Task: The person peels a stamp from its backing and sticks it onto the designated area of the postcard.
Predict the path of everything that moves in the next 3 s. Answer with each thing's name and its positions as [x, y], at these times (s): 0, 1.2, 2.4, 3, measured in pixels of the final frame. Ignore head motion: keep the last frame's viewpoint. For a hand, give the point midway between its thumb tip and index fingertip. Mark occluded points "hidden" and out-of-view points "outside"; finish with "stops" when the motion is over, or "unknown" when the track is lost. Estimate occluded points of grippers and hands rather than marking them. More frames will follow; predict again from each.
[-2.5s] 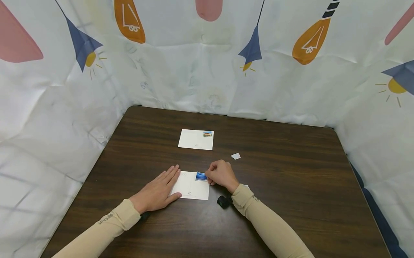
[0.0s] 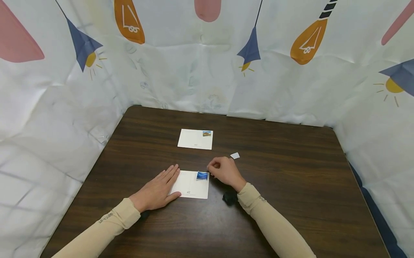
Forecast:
right hand: [201, 170] [187, 193] [190, 198] [195, 199]

